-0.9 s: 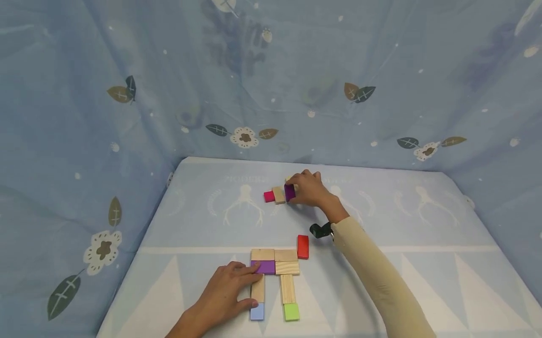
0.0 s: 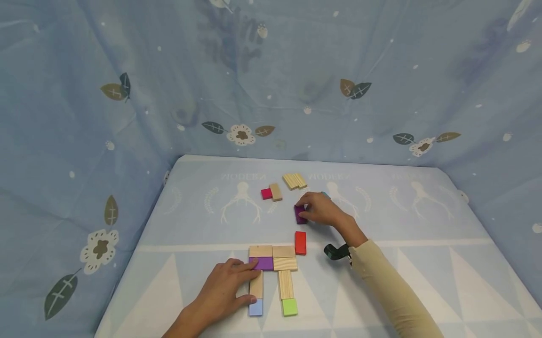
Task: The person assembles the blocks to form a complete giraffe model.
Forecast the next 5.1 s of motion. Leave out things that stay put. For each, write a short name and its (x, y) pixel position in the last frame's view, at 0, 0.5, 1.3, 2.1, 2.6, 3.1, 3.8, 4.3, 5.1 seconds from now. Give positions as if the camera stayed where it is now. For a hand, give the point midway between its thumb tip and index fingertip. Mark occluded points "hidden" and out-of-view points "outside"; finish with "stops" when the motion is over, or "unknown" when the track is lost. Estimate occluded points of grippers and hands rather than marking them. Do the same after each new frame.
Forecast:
plain tan wooden block: (276, 192) (276, 192) (276, 192) (275, 192) (291, 195) (296, 200) stops
right hand: (295, 213) (295, 215) (294, 219) (270, 194) (285, 196) (291, 198) (292, 199) (292, 196) (285, 184)

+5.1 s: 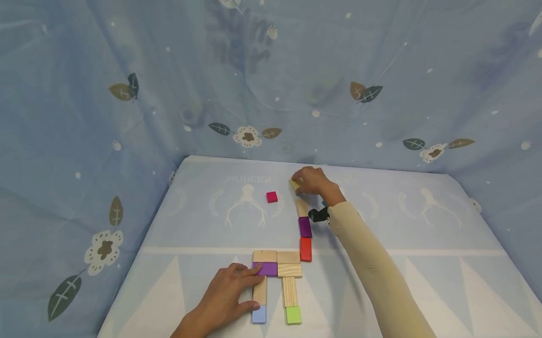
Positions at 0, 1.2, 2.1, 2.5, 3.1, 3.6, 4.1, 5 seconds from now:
small pink-red square block: (272, 197) (272, 197) (272, 197) (272, 197) (299, 171) (300, 178) stops
right hand: (291, 187) (292, 187) (293, 188) (270, 196) (294, 174) (301, 176) (297, 178) (312, 186)

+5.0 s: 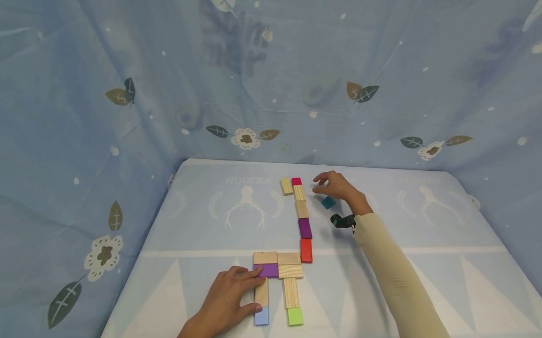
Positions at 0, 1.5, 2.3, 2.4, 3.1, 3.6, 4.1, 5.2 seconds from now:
teal triangular block: (329, 202) (311, 188) (310, 188) (310, 189) (307, 182) stops
right hand: (311, 187) (313, 185) (307, 190) (305, 191) (302, 184) (300, 182) (302, 178) (287, 293)

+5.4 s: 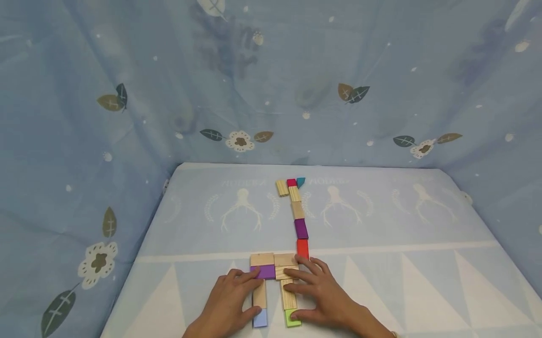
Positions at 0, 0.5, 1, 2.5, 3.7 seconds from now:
light wooden block: (282, 188) (282, 188) (282, 188) (251, 203) (238, 269)
left hand: (260, 297) (270, 269) (277, 187) (246, 202) (233, 275)

